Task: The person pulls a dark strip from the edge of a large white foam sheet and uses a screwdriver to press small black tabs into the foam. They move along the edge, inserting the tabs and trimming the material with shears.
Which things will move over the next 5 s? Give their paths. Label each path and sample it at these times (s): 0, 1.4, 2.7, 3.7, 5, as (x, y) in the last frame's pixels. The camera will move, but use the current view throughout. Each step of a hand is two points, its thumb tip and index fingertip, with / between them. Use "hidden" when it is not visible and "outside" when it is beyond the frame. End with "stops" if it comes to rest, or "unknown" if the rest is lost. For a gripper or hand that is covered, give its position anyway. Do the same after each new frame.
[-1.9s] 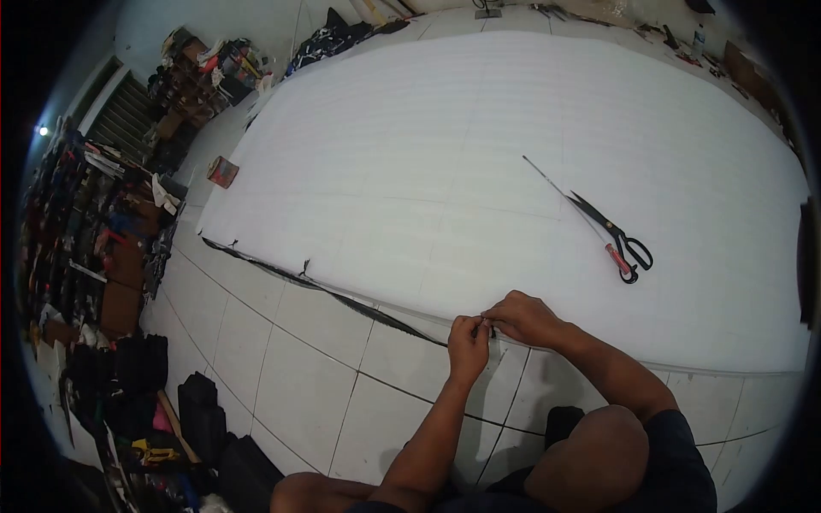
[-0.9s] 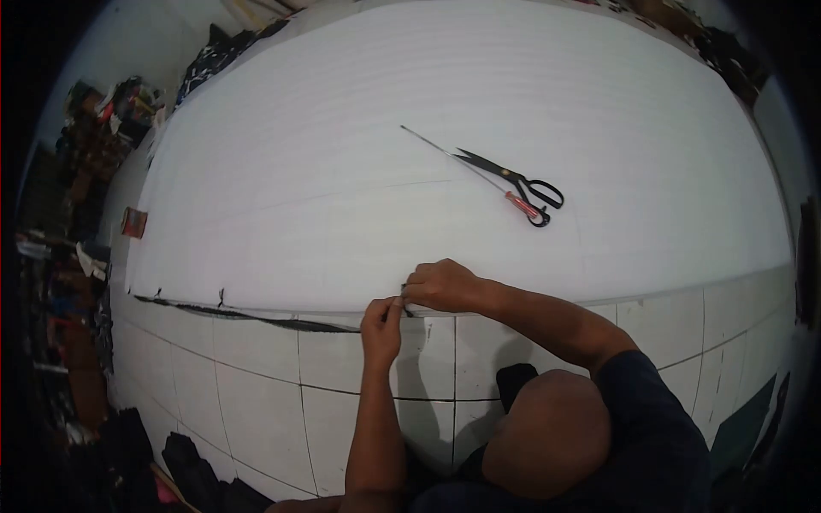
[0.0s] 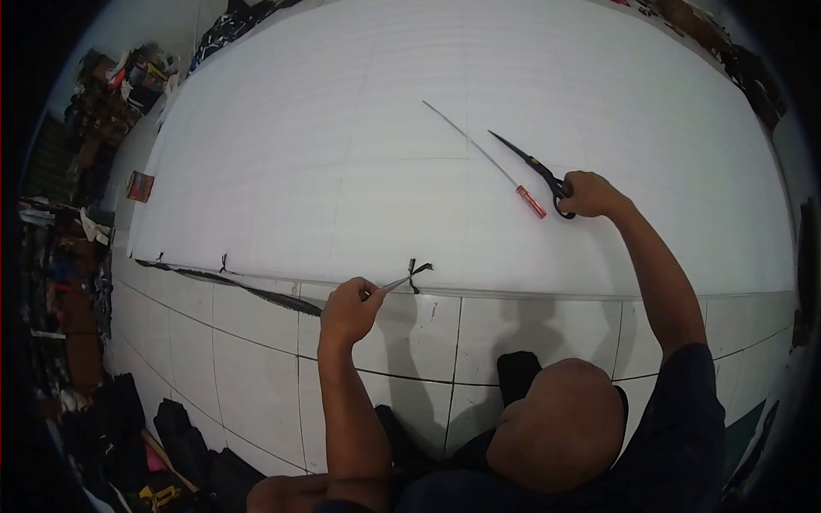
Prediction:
black tailor's shears: (539, 168) (614, 157) stops
long dark fabric strip: (250, 291) (386, 282) (384, 323) (412, 329) (396, 325)
left hand: (381, 292)/(373, 296) (509, 289)/(510, 301) (505, 278)/(489, 299) (530, 274)/(526, 279) (522, 278)/(498, 294)
right hand: (566, 206)/(574, 195) (624, 184)/(631, 173) (663, 271)/(650, 281) (668, 279)/(649, 286) (672, 283)/(664, 292)

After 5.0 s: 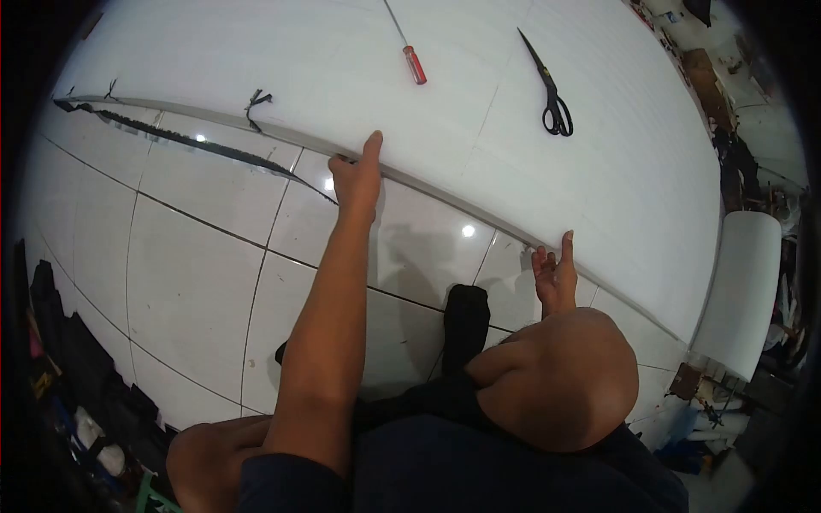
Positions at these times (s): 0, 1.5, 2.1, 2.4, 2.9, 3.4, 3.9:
long dark fabric strip: (218, 149) (208, 130) (229, 136) (210, 129) (183, 128) (246, 147) (327, 179)
left hand: (376, 134)/(349, 156) (374, 110)/(370, 140) (367, 108)/(372, 131) (366, 107)/(371, 133) (343, 121)/(330, 152) (459, 203)/(451, 200) (540, 247)/(519, 253)
right hand: (570, 231)/(555, 243) (596, 258)/(568, 259) (617, 265)/(601, 268) (613, 259)/(595, 264) (619, 243)/(642, 252) (515, 220)/(522, 193) (550, 244)/(541, 239)

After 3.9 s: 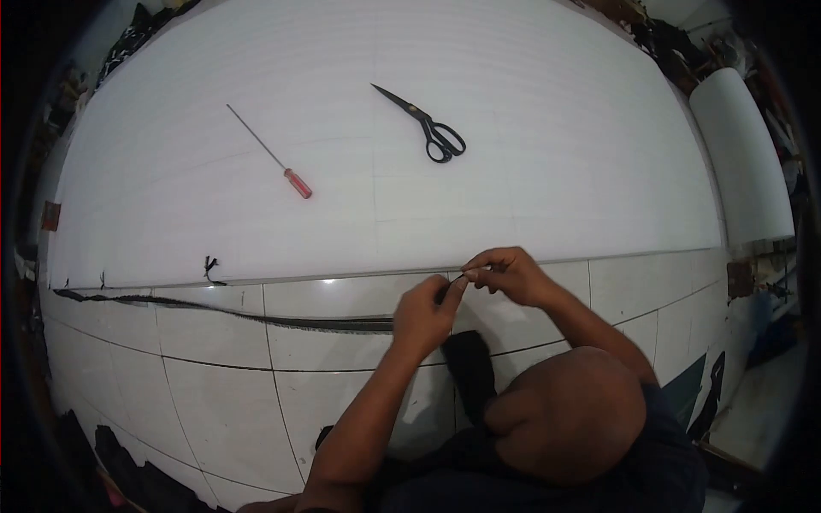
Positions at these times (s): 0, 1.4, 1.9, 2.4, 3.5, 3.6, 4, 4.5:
long red-handled screwdriver: (268, 150) (268, 150) (336, 136) (434, 181) (421, 226) (415, 229) (418, 205) (566, 224)
long dark fabric strip: (263, 318) (298, 327) (306, 324) (310, 306) (370, 294) (363, 292) (337, 303) (301, 317)
left hand: (461, 283)/(451, 295) (469, 266)/(477, 272) (487, 255)/(489, 262) (494, 233)/(503, 245) (475, 249)/(478, 267) (473, 246)/(472, 268) (465, 244)/(456, 266) (465, 245)/(435, 273)
right hand: (472, 274)/(466, 272) (304, 135)/(309, 100) (380, 150)/(376, 136) (513, 238)/(506, 233) (494, 227)/(490, 223) (477, 228)/(476, 221) (490, 212)/(477, 203) (628, 229)/(612, 219)

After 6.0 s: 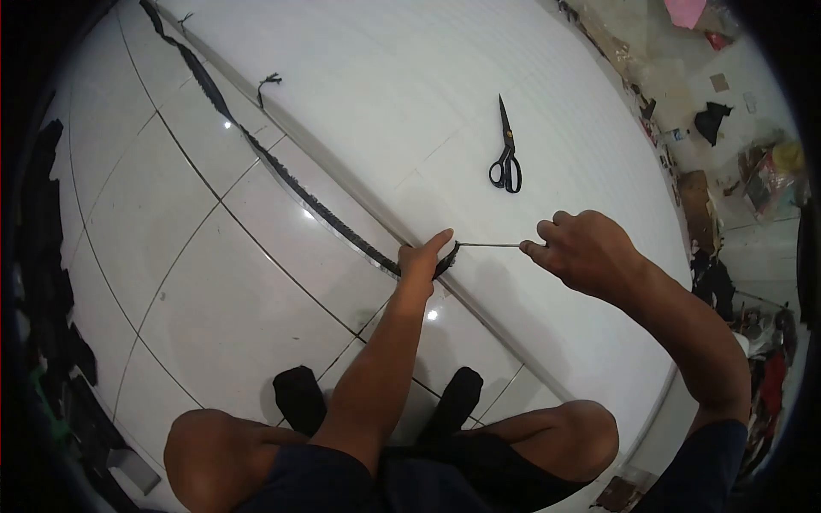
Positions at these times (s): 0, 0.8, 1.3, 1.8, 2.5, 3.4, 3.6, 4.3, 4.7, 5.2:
long red-handled screwdriver: (507, 245) (509, 236) (584, 191) (558, 229) stops
long dark fabric strip: (285, 174) (271, 152) (280, 151) (284, 153) (309, 172) (352, 158) (356, 159) (350, 160) stops
left hand: (451, 234)/(428, 246) (458, 238)/(428, 226) (447, 250)/(419, 229) (420, 261)/(435, 252) (430, 278)/(425, 290) (451, 263)/(448, 256) (458, 266)/(449, 254) (454, 262)/(447, 262) (451, 262)/(447, 265) (459, 260)/(449, 261)
right hand: (555, 255)/(541, 242) (547, 243)/(541, 240) (627, 265)/(630, 238) (543, 302)/(549, 289) (431, 276)/(420, 283) (471, 267)/(468, 260) (467, 262)/(464, 258) (462, 277)/(468, 266) (464, 276)/(467, 269) (464, 290)/(466, 287)

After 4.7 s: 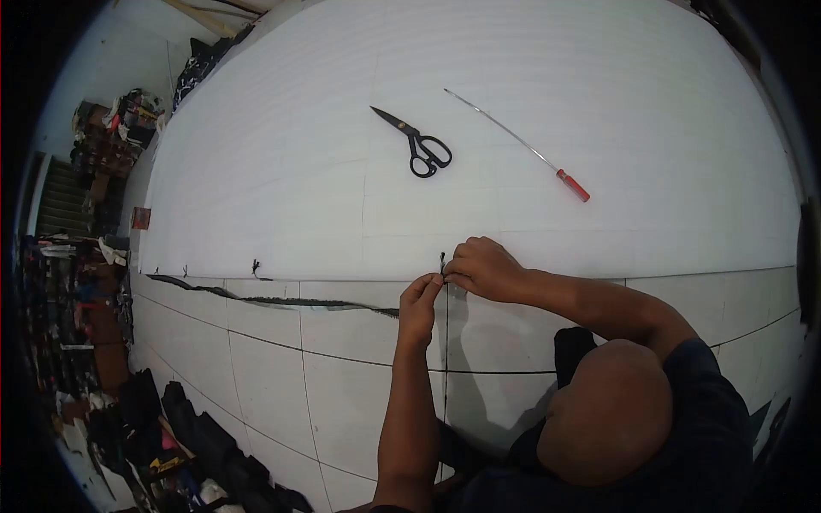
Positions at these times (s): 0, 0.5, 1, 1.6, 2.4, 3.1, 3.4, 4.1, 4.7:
black tailor's shears: (410, 132) (410, 132) (410, 132) (410, 132) (410, 132) (448, 169) (512, 317) (485, 215) (510, 105)
long dark fabric strip: (293, 301) (292, 302) (274, 296) (281, 293) (284, 294) (288, 306) (285, 311) (311, 307) (360, 342)
left hand: (439, 277)/(443, 278) (437, 274)/(438, 277) (441, 277)/(438, 274) (439, 276)/(437, 278) (431, 278)/(428, 279) (412, 305)/(405, 308) (408, 300)/(404, 306) (440, 340)/(443, 340) (579, 314)/(584, 313)
right hand: (454, 280)/(453, 272) (463, 292)/(459, 290) (449, 275)/(441, 271) (446, 277)/(444, 273) (457, 266)/(457, 261) (474, 197)/(487, 198) (530, 340)/(540, 340) (520, 256)/(531, 229) (533, 130)/(531, 114)

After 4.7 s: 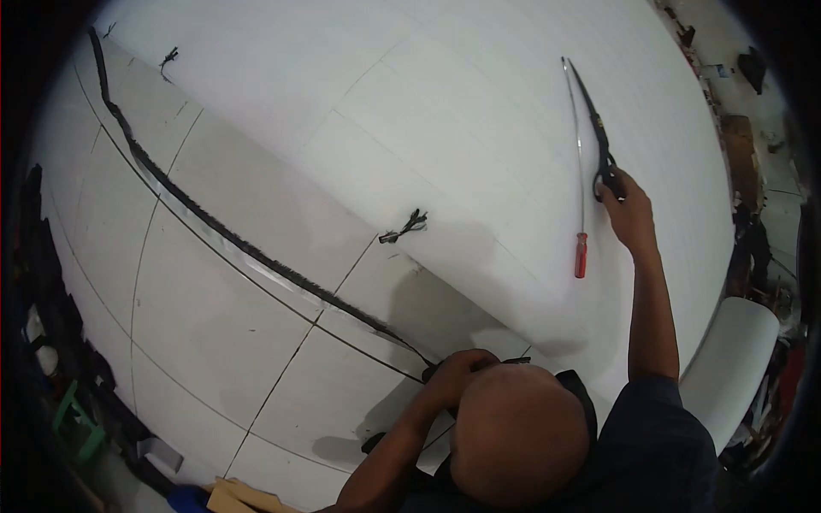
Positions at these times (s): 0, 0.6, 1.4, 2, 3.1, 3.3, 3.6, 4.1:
long red-handled screwdriver: (580, 167) (633, 307) (637, 328) (600, 333) (635, 409) (636, 413) (640, 419) (642, 420)
long dark fabric strip: (231, 237) (350, 281) (384, 324) (521, 396) (420, 321) (412, 315) (408, 313) (415, 316)
left hand: (499, 370)/(498, 366) (586, 399)/(581, 398) (594, 387)/(590, 389) (593, 380)/(582, 385) (578, 358)/(538, 350) stops
right hand: (604, 183)/(611, 167) (621, 369)/(627, 367) (606, 401)/(606, 385) (605, 381)/(606, 373) (654, 436)/(655, 428) (658, 437)/(657, 429) stops

